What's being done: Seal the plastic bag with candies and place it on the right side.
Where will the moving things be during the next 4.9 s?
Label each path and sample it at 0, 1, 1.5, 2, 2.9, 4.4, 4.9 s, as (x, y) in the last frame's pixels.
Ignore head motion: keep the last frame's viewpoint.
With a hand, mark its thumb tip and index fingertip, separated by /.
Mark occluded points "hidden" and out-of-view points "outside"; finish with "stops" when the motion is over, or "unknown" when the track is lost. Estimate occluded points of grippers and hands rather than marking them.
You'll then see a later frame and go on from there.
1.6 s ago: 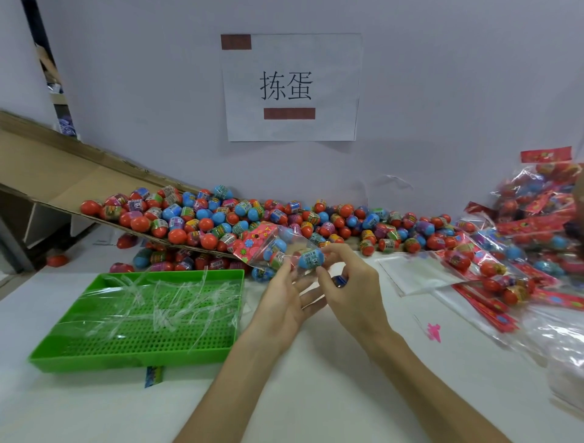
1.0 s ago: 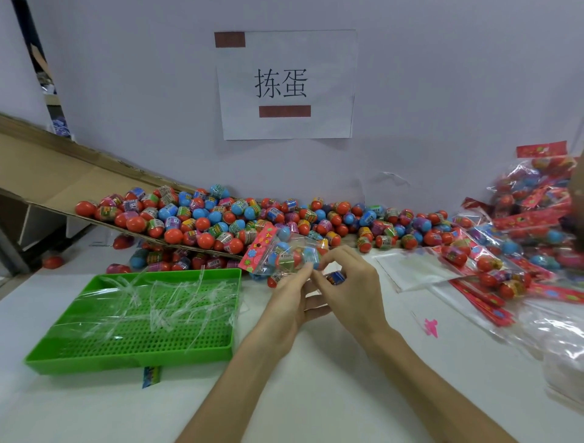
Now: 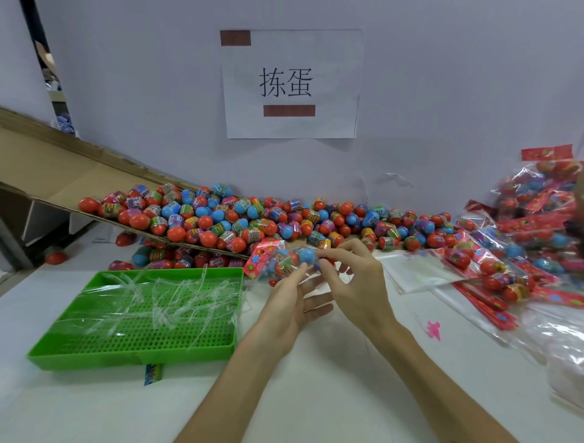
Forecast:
clear red-topped bag of egg candies: (283, 261) (284, 255) (280, 248) (343, 259) (318, 270) (322, 287) (321, 300)
left hand: (306, 263)/(325, 266) (310, 254)/(319, 247) (315, 253)/(328, 239) (288, 246)/(312, 255) (321, 257)/(321, 244) (319, 277)/(316, 252) (311, 259)/(321, 262)
right hand: (321, 262)/(317, 251) (311, 256)/(330, 245) (318, 253)/(320, 256) (378, 227)/(379, 229) (312, 283)/(318, 246) (316, 269)/(321, 256) (315, 259)/(315, 254)

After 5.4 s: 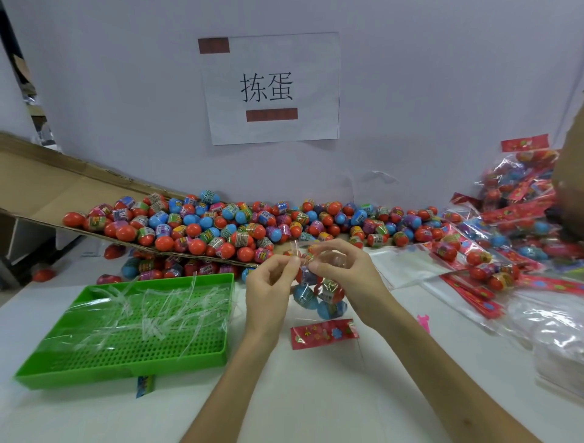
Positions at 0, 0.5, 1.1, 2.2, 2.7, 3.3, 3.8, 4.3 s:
clear red-topped bag of egg candies: (318, 297) (312, 307) (332, 284) (321, 279) (308, 286) (299, 281) (290, 280) (293, 280)
left hand: (296, 258)/(304, 261) (301, 256)/(306, 252) (324, 268)/(322, 264) (302, 255)/(303, 256) (291, 264)/(300, 260) (280, 250)/(285, 247) (265, 248)/(273, 247) (268, 249)/(274, 247)
right hand: (306, 262)/(310, 250) (298, 274)/(296, 267) (327, 255)/(331, 249) (325, 244)/(324, 256) (305, 264)/(309, 262) (316, 249)/(314, 257) (297, 271)/(304, 276) (325, 290)/(323, 282)

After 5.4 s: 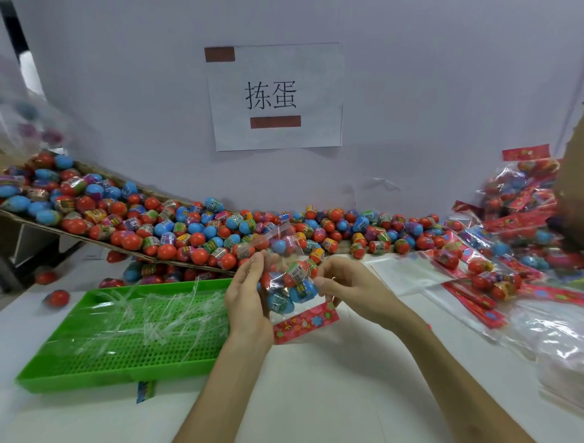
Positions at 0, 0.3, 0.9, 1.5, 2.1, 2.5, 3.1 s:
clear red-topped bag of egg candies: (292, 287) (290, 286) (295, 291) (306, 299) (315, 315) (320, 320) (321, 322)
left hand: (265, 255)/(270, 253) (263, 253)/(265, 249) (278, 255)/(281, 254) (285, 259)/(293, 259) (299, 266)/(305, 262) (306, 273)/(316, 264) (306, 277)/(320, 266)
right hand: (314, 279)/(317, 284) (316, 275)/(315, 284) (324, 264)/(323, 270) (333, 253)/(321, 257) (309, 266)/(308, 260) (309, 266)/(308, 256) (317, 266)/(315, 266)

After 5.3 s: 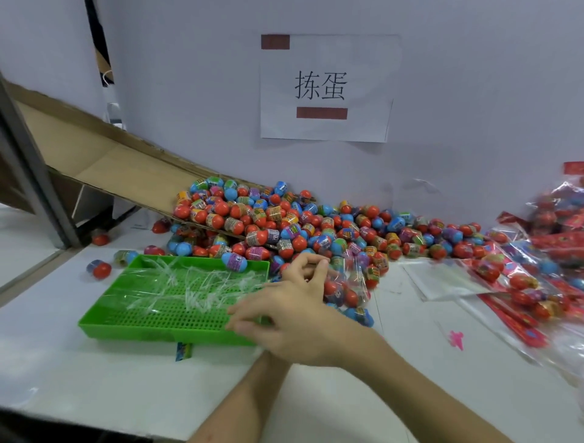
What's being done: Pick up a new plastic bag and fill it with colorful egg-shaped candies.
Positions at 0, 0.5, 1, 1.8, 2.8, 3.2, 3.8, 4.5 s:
clear red-topped bag of egg candies: hidden (338, 296) (340, 289) (346, 278) (363, 288) (364, 295) (367, 297) (363, 289)

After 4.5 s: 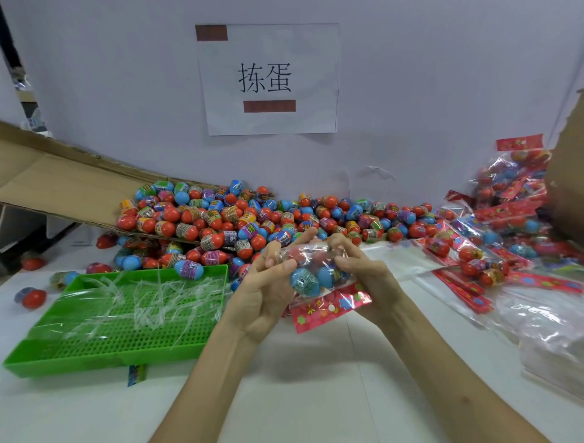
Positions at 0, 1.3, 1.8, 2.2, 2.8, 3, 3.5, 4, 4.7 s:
clear red-topped bag of egg candies: (319, 281) (317, 271) (304, 278) (305, 285) (313, 290) (316, 298) (309, 298) (304, 296) (302, 288)
left hand: (301, 266)/(275, 266) (305, 248)/(306, 236) (295, 257)/(297, 260) (294, 258)/(297, 263) (301, 259)/(302, 266) (295, 254)/(298, 263) (309, 265)/(315, 264) (301, 266)/(303, 266) (292, 262)/(300, 258)
right hand: (326, 266)/(322, 249) (322, 244)/(312, 240) (321, 251)/(316, 247) (319, 257)/(318, 258) (314, 253)/(316, 263) (317, 247)/(319, 258) (310, 254)/(314, 257) (307, 261)/(303, 251) (313, 246)/(308, 248)

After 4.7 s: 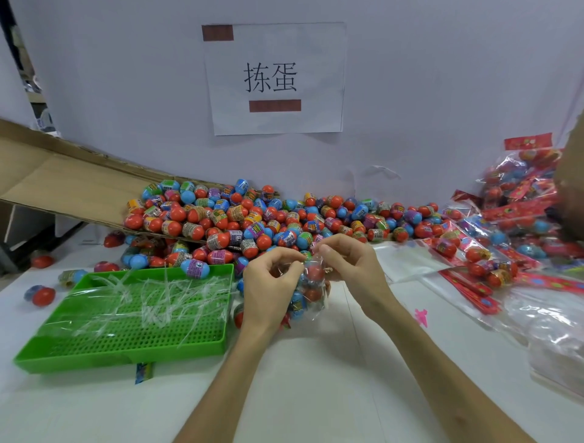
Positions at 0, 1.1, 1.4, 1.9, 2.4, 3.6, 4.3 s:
clear red-topped bag of egg candies: (308, 288) (299, 289) (301, 287) (303, 268) (305, 264) (367, 218) hidden
left hand: (298, 261)/(306, 258) (286, 261)/(295, 264) (288, 257)/(293, 266) (288, 242)/(286, 259) (293, 247)/(287, 258) (255, 242)/(275, 249) (321, 287)/(317, 269)
right hand: (319, 246)/(314, 248) (306, 259)/(301, 271) (305, 259)/(299, 261) (299, 263)/(300, 239) (321, 242)/(311, 225) (389, 205)/(376, 201) (379, 253)/(378, 239)

